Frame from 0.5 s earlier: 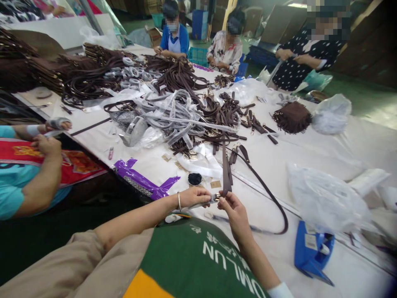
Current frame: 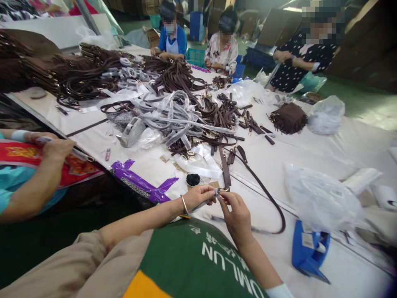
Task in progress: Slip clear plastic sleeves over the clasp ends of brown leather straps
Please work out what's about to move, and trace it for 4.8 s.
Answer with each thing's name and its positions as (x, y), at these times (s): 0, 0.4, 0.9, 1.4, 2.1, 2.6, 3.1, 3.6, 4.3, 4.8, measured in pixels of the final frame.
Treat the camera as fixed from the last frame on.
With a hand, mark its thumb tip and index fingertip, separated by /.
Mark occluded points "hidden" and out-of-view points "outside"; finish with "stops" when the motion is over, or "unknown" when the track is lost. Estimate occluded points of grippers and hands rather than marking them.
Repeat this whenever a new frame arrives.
brown leather strap with gold clasps: (264, 232) (264, 231) (266, 232) (265, 233) (266, 232) (267, 231) (265, 229) (252, 225) (230, 218) (226, 214)
clear plastic sleeve: (206, 202) (206, 204) (212, 210) (213, 212) (212, 213) (216, 215) (219, 209) (210, 209) (191, 206) (189, 205)
left hand: (217, 193)/(218, 195) (218, 193)/(220, 190) (232, 188)/(224, 192) (218, 188)/(218, 191) (218, 190)/(218, 192) (225, 197)/(221, 201) (226, 198)/(219, 202) (211, 203)/(215, 203) (194, 193)/(197, 195) (190, 200)/(193, 200)
right hand: (221, 200)/(220, 195) (225, 198)/(225, 199) (225, 202)/(223, 201) (223, 207)/(218, 200) (219, 207)/(216, 203) (223, 206)/(225, 209) (225, 197)/(225, 195) (220, 194)/(217, 201) (205, 193)/(204, 200) (201, 194)/(200, 201)

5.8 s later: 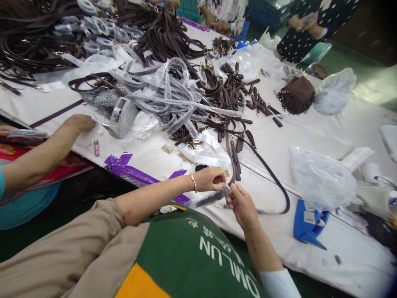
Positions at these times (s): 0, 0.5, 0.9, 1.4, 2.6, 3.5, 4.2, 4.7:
brown leather strap with gold clasps: (265, 213) (270, 220) (284, 229) (297, 234) (333, 245) (286, 213) (330, 214) outside
clear plastic sleeve: (216, 197) (218, 207) (226, 209) (238, 210) (289, 238) (271, 212) (300, 239) outside
left hand: (222, 184)/(223, 183) (227, 204)/(224, 203) (233, 201)/(234, 199) (241, 198)/(238, 199) (296, 240)/(283, 246) (271, 209)/(264, 213) (327, 217)/(313, 212) outside
right hand: (232, 185)/(228, 190) (233, 193)/(229, 203) (238, 188)/(237, 192) (249, 196)/(247, 203) (300, 234)/(293, 229) (292, 215)/(286, 215) (329, 219)/(313, 214) unknown

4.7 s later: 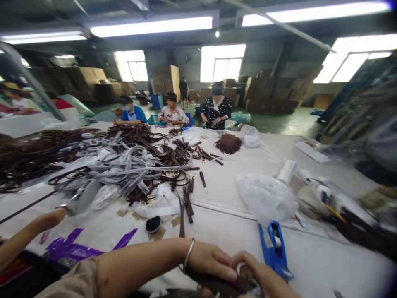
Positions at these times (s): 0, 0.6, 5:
brown leather strap with gold clasps: (220, 283) (196, 267) hidden
clear plastic sleeve: (251, 288) (210, 292) hidden
left hand: (236, 284)/(230, 294) (208, 268)/(214, 278) unknown

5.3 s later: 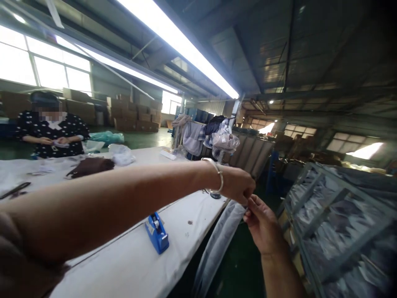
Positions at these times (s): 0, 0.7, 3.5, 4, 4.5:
brown leather strap with gold clasps: (223, 236) (186, 231) hidden hidden hidden
clear plastic sleeve: (218, 247) (184, 238) hidden hidden hidden
left hand: (251, 204)/(249, 197) (189, 203)/(192, 198) unknown
right hand: (248, 201)/(247, 198) (198, 202)/(198, 200) outside unknown

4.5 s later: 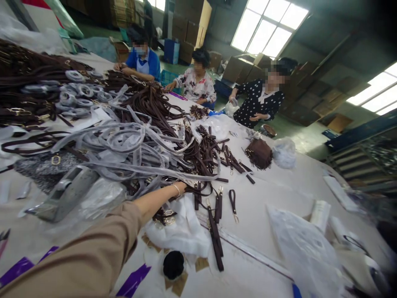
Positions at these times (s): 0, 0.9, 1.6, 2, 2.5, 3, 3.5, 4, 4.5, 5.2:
clear plastic sleeve: hidden hidden hidden hidden (194, 247) (201, 253) outside outside outside outside
right hand: (207, 259)/(207, 252) outside outside (182, 279)/(181, 272) (206, 264)/(204, 254) (226, 263)/(222, 260) outside outside outside outside

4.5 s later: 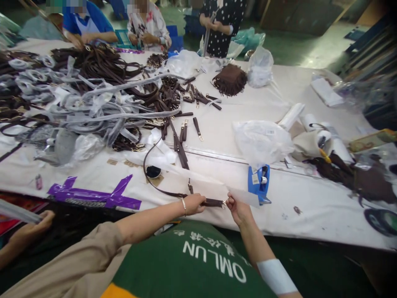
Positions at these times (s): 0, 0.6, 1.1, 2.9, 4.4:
brown leather strap with buckle and gold clasps: (195, 199) (167, 194) (157, 199) (139, 214) (144, 201)
clear plastic sleeve: (214, 187) (185, 181) (175, 189) hidden (175, 190)
left hand: (204, 207)/(204, 205) (184, 186)/(181, 186) (164, 179)/(167, 180) (124, 253)/(149, 237) (143, 218)/(153, 217)
right hand: (230, 192)/(230, 192) (189, 175)/(191, 170) (172, 182)/(176, 186) unknown

